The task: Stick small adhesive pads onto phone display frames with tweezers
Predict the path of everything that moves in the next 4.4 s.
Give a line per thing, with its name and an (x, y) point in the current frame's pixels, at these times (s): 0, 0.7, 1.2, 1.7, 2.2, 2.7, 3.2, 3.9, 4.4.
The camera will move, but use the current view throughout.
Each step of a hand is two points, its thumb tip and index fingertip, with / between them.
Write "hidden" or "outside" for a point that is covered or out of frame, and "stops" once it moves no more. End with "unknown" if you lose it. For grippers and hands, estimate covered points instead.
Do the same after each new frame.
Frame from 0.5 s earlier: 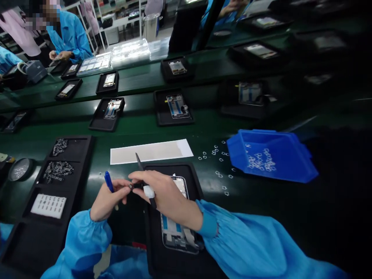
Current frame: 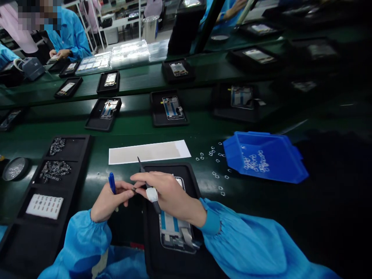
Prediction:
blue pen tool with cream tip: (112, 184) (91, 188) (117, 194) (127, 189) (125, 189) (128, 196) (132, 182) (155, 171) (161, 180)
black tweezers with white wrap: (149, 186) (167, 172) (174, 179) (180, 176) (188, 175) (191, 176) (197, 176) (195, 176) (191, 185)
left hand: (136, 192)/(134, 191) (101, 174)/(110, 176) (106, 182)/(128, 197) (142, 183)/(140, 189) (139, 184)/(136, 183) (141, 188)/(141, 188) (144, 181)/(137, 177) (164, 175)/(159, 166) (169, 183)/(169, 177)
right hand: (138, 186)/(129, 182) (152, 179)/(149, 168) (155, 187)/(151, 172) (162, 179)/(157, 168) (167, 178)/(168, 166) (170, 179)/(171, 164) (176, 180)/(178, 167) (187, 179)/(182, 171) (183, 180)/(177, 173)

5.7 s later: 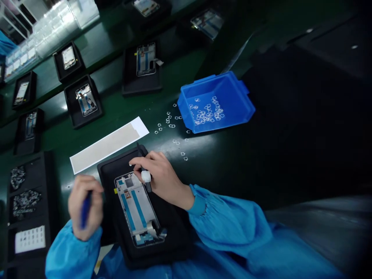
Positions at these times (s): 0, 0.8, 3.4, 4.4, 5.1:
blue pen tool with cream tip: (86, 208) (115, 203) hidden (70, 253) outside
black tweezers with white wrap: (145, 170) (164, 176) (164, 171) (177, 182) (160, 170)
black tray with phone display frame: (138, 211) (138, 211) hidden (7, 149) (7, 149)
black tray with phone display frame: (83, 101) (83, 101) (83, 101) (72, 178) (121, 216)
left hand: (101, 185)/(106, 187) (112, 187)/(120, 177) unknown
right hand: (139, 170)/(129, 166) (147, 172)/(137, 165) (150, 171)/(152, 156) (164, 183)/(161, 168) (146, 167)/(139, 160)

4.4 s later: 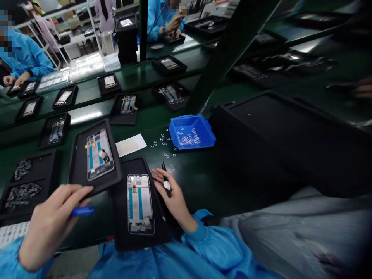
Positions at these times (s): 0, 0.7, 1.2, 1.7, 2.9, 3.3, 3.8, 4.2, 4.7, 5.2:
blue pen tool with cream tip: (83, 211) outside (102, 242) (82, 184) (74, 201) (88, 194) (91, 198) (95, 199) (107, 180) (96, 180)
black tweezers with white wrap: (166, 181) (155, 170) (170, 170) (156, 170) (135, 173) (136, 174) (141, 174) (145, 171) (154, 164) (190, 138)
black tray with phone display frame: (96, 157) (121, 197) (139, 206) stops
left hand: (85, 205)/(91, 189) (107, 262)/(120, 237) (109, 231)/(112, 219) (87, 185)/(87, 183) (60, 201)/(91, 199) (93, 189)/(101, 194) (104, 189)/(104, 190) (110, 188)/(109, 189) (114, 177)/(112, 177) (111, 177)/(100, 177)
right hand: (156, 181)/(156, 170) (144, 167)/(139, 160) (159, 165)/(153, 157) (144, 167)/(140, 164) (122, 183)/(121, 169) (122, 183)/(120, 167) (126, 179)/(127, 167) (130, 176)/(131, 164) (143, 171)/(143, 160) (180, 138)/(178, 131)

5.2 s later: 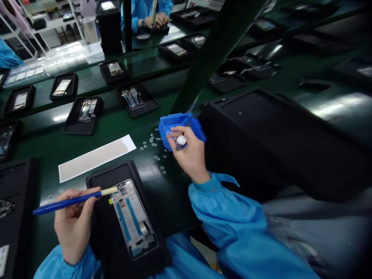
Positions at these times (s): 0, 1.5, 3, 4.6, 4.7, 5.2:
blue pen tool with cream tip: (76, 201) (104, 193) (116, 148) (64, 131) (76, 158) (84, 200)
black tweezers with white wrap: (181, 141) (140, 178) (141, 146) hidden (147, 158) (148, 173)
black tray with phone display frame: hidden hidden (232, 169) (130, 193) (112, 219) (113, 231)
left hand: (94, 194)/(81, 195) (117, 192)/(112, 188) (118, 151)/(117, 145) (85, 140)/(94, 133) (86, 167)/(98, 156) (84, 191)/(90, 182)
right hand: (170, 141)/(168, 133) (133, 182)/(128, 179) (242, 189)/(217, 189) unknown

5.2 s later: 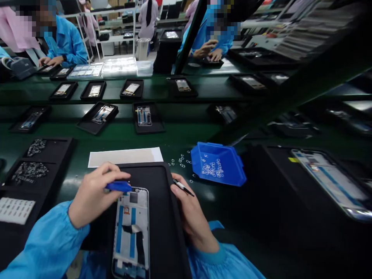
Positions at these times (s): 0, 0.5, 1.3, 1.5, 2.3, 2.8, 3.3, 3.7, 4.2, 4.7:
blue pen tool with cream tip: (119, 187) (124, 190) (112, 185) (111, 182) (122, 182) (120, 135) (115, 122) (112, 116) (115, 120) (87, 138)
black tweezers with white wrap: (183, 188) (183, 188) (183, 181) (181, 189) (168, 186) (189, 166) (195, 191) (176, 192) (174, 189) (201, 170)
black tray with phone display frame: (142, 225) (143, 227) (149, 224) (142, 224) (146, 230) (146, 159) (154, 134) (158, 121) stops
black tray with phone display frame: (147, 118) (147, 118) (147, 118) (147, 118) (147, 118) (147, 118) (147, 118) (147, 118) (127, 115) (119, 136)
left hand: (122, 179)/(127, 174) (121, 184)/(128, 181) (124, 188)/(120, 168) (125, 188)/(119, 167) (132, 193)/(122, 165) (131, 142)/(129, 138) unknown
right hand: (168, 182)/(166, 177) (169, 182)/(169, 179) (169, 176)/(169, 170) (158, 186)/(163, 178) (148, 185)/(154, 172) (178, 166)/(183, 158) (185, 181)/(187, 176) (165, 188)/(162, 180) (163, 184)/(160, 179) (195, 163)/(188, 163)

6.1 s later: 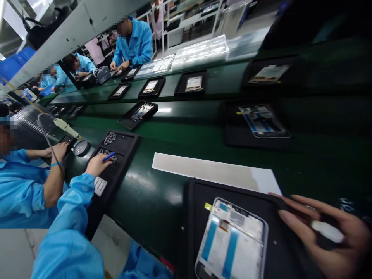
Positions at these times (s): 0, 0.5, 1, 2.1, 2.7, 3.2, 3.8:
blue pen tool with cream tip: (109, 157) (116, 162) (117, 162) (163, 184) (182, 213) (168, 187) (191, 201)
black tweezers with white wrap: hidden hidden hidden (244, 202) (247, 202) (262, 205) (265, 210)
left hand: (109, 161)/(110, 158) (113, 163)/(114, 161) (128, 169)/(126, 167) (169, 186)/(171, 181) (200, 203)/(207, 198) (166, 187)/(169, 185) (216, 206)/(223, 204)

